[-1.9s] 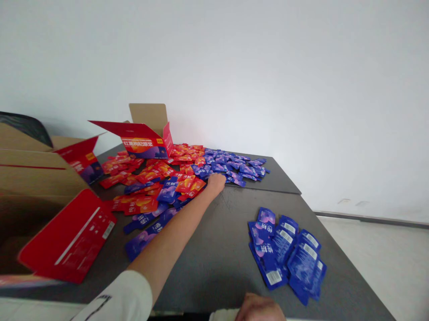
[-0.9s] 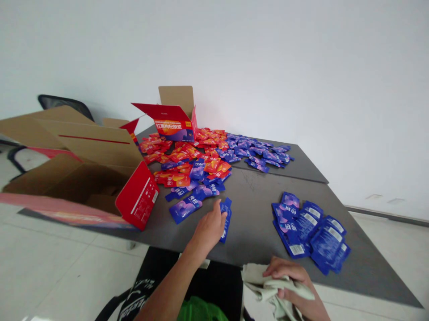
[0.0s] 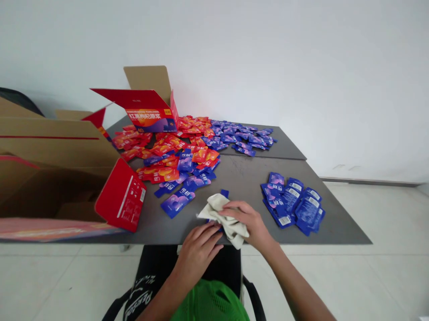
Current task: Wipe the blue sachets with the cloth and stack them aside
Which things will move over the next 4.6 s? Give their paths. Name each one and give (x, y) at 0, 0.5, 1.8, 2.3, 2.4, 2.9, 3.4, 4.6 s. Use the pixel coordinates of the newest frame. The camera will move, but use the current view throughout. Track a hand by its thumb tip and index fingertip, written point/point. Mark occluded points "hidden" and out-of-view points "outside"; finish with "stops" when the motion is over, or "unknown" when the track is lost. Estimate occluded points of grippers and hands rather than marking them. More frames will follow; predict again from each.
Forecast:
white cloth: (225, 217) (221, 210) (224, 197) (219, 210) (223, 193) (222, 207) (218, 215) (212, 222)
right hand: (228, 224)/(220, 216) (225, 213)/(216, 203) (228, 201)/(220, 193) (223, 212)/(214, 205) (228, 197)/(220, 189) (225, 208)/(217, 199) (220, 220)/(211, 211) (219, 228)/(209, 215)

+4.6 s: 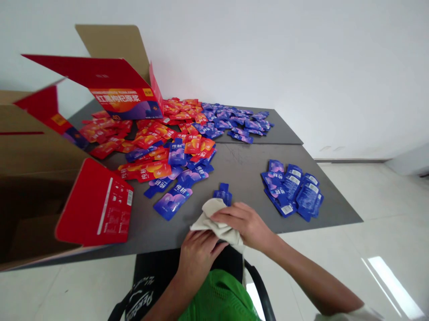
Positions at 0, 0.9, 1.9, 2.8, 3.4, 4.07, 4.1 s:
white cloth: (216, 223) (266, 216) (265, 215) (241, 192) (246, 187) (243, 192) (241, 199)
blue sachet: (221, 203) (223, 208) (244, 208) (236, 209) (237, 208) (237, 210) (235, 212)
left hand: (224, 239)/(223, 238) (227, 193)/(221, 181) (241, 223)/(250, 226) (227, 241)/(238, 234) stops
right hand: (224, 228)/(212, 216) (267, 211)/(267, 201) (267, 214)/(267, 204) (246, 195)/(237, 185) (250, 188)/(242, 179) (244, 196)/(238, 185) (243, 202)/(236, 190)

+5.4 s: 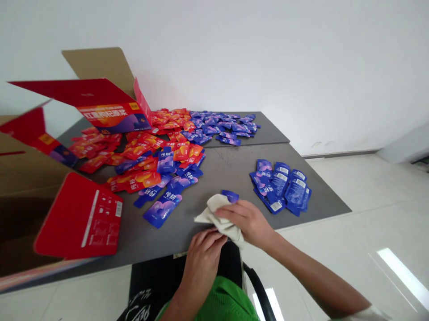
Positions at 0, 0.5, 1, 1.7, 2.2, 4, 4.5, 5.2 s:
white cloth: (221, 218) (238, 186) (238, 187) (261, 219) (270, 239) hidden hidden (270, 236)
blue sachet: (227, 205) (227, 210) (227, 208) (228, 206) (245, 176) (266, 173) stops
blue sachet: (229, 140) (229, 140) (229, 140) (229, 140) (229, 140) (235, 141) (238, 144) (217, 208)
left hand: (220, 242)/(229, 238) (221, 242)/(231, 235) (221, 243)/(230, 235) (229, 214)/(221, 199) (247, 174)/(244, 182) (237, 145)/(235, 140) (239, 146)/(236, 140) (213, 205)/(211, 192)
right hand: (228, 223)/(216, 213) (240, 188)/(234, 177) (241, 191)/(234, 182) (262, 215)/(262, 206) (266, 233)/(260, 224) unknown

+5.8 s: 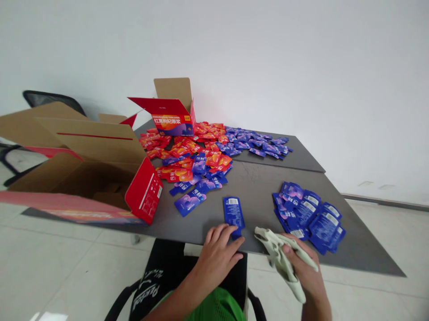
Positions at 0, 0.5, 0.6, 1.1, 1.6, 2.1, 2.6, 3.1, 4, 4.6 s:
white cloth: (282, 257) (271, 227) (273, 226) (239, 220) (239, 197) (239, 197) (239, 188) (240, 192) (224, 224) (232, 218)
left hand: (240, 255)/(245, 239) (242, 251)/(244, 237) (242, 250)/(242, 237) (230, 248)/(235, 241) (231, 248)/(236, 241) (231, 248)/(236, 240) stops
right hand: (281, 245)/(278, 237) (273, 221)/(273, 214) (275, 221)/(275, 214) (242, 223)/(237, 212) (240, 203)/(233, 192) (240, 201)/(235, 191) (242, 194)/(235, 186) (243, 195)/(236, 187) (232, 225)/(224, 216) (235, 222)/(230, 211)

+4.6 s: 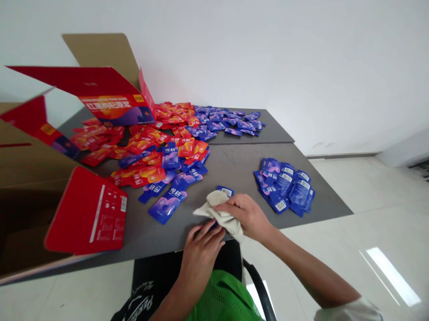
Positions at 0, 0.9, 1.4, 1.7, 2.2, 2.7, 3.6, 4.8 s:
white cloth: (220, 212) (223, 196) (252, 201) (261, 208) (264, 209) (259, 209) (213, 218) (217, 210)
blue sachet: (221, 204) (220, 209) (223, 204) (224, 203) (225, 196) (222, 212) (220, 208) (215, 217)
left hand: (221, 239)/(227, 235) (222, 239)/(228, 233) (222, 215)/(214, 198) (224, 213)/(214, 196) (216, 205)/(218, 202) (223, 250)/(227, 230) (215, 246)/(224, 238) (214, 245)/(224, 241)
right hand: (224, 216)/(216, 206) (225, 197)/(217, 190) (255, 198)/(254, 189) (263, 205)/(263, 197) (267, 206)/(267, 198) (260, 203)/(260, 196) (223, 218)/(210, 210) (225, 214)/(213, 204)

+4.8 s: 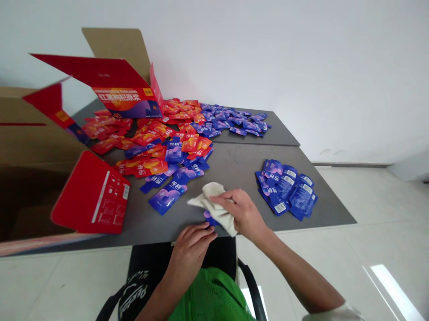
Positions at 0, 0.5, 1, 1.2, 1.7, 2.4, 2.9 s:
white cloth: (215, 205) (225, 184) (229, 183) (246, 185) (255, 227) (262, 251) (267, 247)
blue sachet: (212, 212) (218, 208) (219, 206) (219, 208) (220, 205) (270, 167) (282, 175)
left hand: (210, 240)/(220, 236) (210, 240)/(219, 237) (210, 240)/(219, 237) (213, 235)/(216, 223) (218, 213)/(212, 200) (271, 162)/(265, 173) (286, 177)/(276, 177)
right hand: (223, 210)/(211, 199) (229, 189)/(221, 178) (231, 188)/(224, 180) (248, 188)/(245, 175) (257, 225)/(257, 212) (261, 256)/(254, 240) (266, 253)/(259, 239)

